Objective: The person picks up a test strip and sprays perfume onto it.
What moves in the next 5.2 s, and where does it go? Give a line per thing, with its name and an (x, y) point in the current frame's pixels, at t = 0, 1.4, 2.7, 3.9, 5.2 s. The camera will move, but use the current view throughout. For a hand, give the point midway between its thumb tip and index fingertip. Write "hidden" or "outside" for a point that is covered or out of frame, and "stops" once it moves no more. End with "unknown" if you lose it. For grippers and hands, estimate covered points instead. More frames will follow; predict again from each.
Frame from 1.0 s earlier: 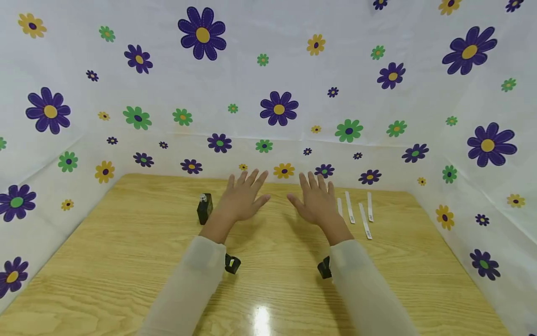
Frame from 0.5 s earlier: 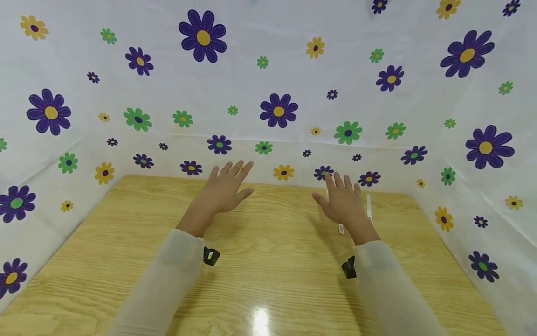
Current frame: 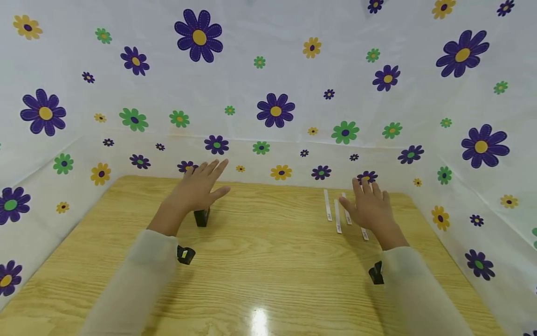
left hand: (231, 174) (211, 197) (217, 200) unknown
right hand: (346, 188) (367, 213) (369, 218) (375, 222) (377, 219)

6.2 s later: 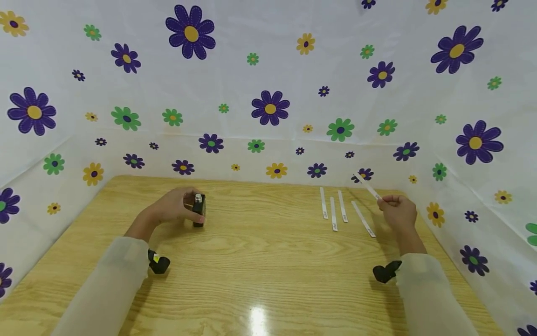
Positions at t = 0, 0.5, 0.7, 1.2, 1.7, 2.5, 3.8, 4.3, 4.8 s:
black perfume bottle: (199, 210) (207, 195) (212, 195) (221, 192) (228, 192) (240, 191) (247, 194) stops
white paper test strip: (369, 188) (356, 182) (351, 183) (331, 177) (315, 178) (297, 178) (281, 186) stops
left hand: (208, 207) (217, 187) (222, 182) (230, 183) (238, 183) (251, 183) (261, 187) stops
right hand: (377, 199) (366, 195) (361, 193) (346, 193) (330, 189) (310, 188) (298, 195) stops

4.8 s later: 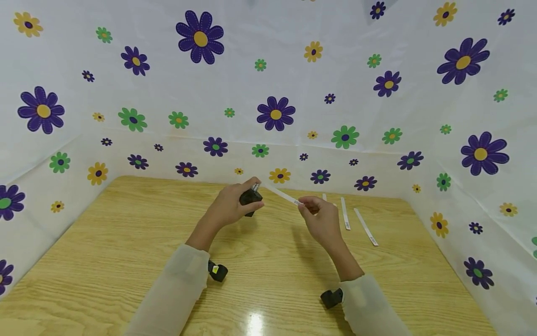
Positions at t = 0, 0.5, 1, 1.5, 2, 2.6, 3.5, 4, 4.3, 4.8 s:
white paper test strip: (282, 194) (282, 194) (281, 195) (281, 195) (281, 194) (282, 194) (289, 195) (300, 193) (303, 196) (303, 198)
right hand: (299, 202) (298, 203) (297, 204) (298, 203) (297, 203) (298, 203) (304, 202) (313, 199) (315, 202) (314, 204)

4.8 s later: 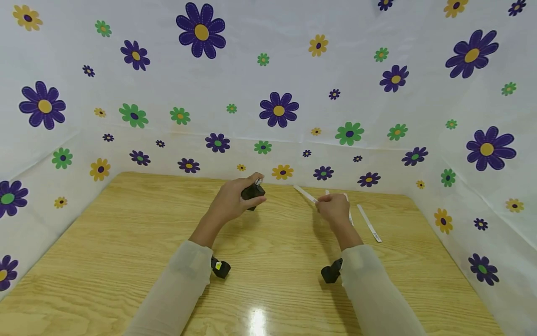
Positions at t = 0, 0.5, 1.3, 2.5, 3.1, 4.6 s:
white paper test strip: (306, 195) (301, 202) (297, 204) stops
right hand: (317, 201) (312, 209) (313, 210) (365, 217) (377, 234) (377, 238)

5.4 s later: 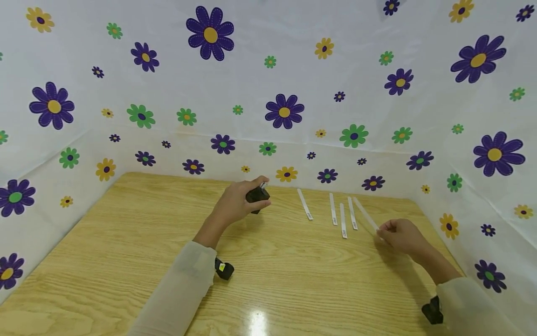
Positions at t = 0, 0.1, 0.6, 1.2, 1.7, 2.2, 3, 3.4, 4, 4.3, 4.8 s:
white paper test strip: (367, 216) (364, 214) (338, 214) (313, 212) (298, 209) (290, 202) (286, 197) stops
right hand: (376, 231) (373, 230) (351, 228) (326, 226) (312, 222) (305, 215) (300, 211) stops

